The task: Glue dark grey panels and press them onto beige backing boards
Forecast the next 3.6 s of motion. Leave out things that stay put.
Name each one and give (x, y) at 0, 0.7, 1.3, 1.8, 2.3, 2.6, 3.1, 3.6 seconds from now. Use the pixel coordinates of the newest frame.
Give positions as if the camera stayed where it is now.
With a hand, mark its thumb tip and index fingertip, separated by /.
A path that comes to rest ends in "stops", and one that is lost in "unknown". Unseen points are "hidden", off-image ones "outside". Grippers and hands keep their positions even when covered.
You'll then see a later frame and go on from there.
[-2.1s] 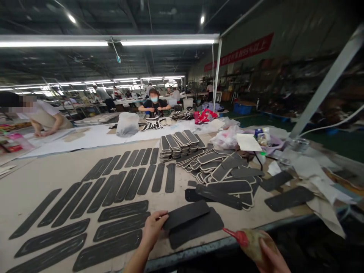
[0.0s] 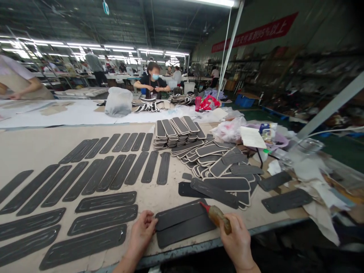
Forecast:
glue bottle with red nozzle: (216, 215) (183, 229) (182, 237) (217, 228) (191, 229) (212, 223) (220, 223) (229, 220)
right hand: (222, 219)/(222, 218) (190, 228)/(190, 231) (189, 235)/(188, 239) (224, 231)/(224, 231) (202, 232)/(199, 234) (219, 227)/(217, 226) (227, 225)/(227, 225) (234, 221)/(234, 220)

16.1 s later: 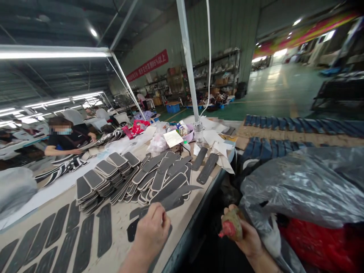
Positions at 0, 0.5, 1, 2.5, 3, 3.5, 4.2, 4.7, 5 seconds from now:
glue bottle with red nozzle: (232, 226) (231, 225) (229, 225) hidden hidden hidden outside (164, 243) (170, 231)
dark grey panel: (177, 196) (189, 207) (190, 208) hidden hidden (191, 208) stops
left hand: (163, 212)/(166, 216) (176, 236)/(181, 239) (174, 239)/(180, 241) unknown

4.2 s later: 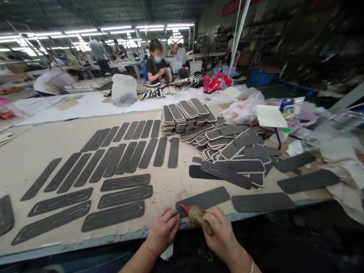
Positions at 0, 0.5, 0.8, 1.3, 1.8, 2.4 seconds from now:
glue bottle with red nozzle: (197, 216) (235, 208) (246, 205) (210, 219) (202, 227) (239, 218)
right hand: (207, 220)/(203, 223) (243, 213)/(240, 212) (252, 208)/(252, 208) (219, 221)/(218, 221) (210, 228)/(208, 232) (248, 223)/(245, 222)

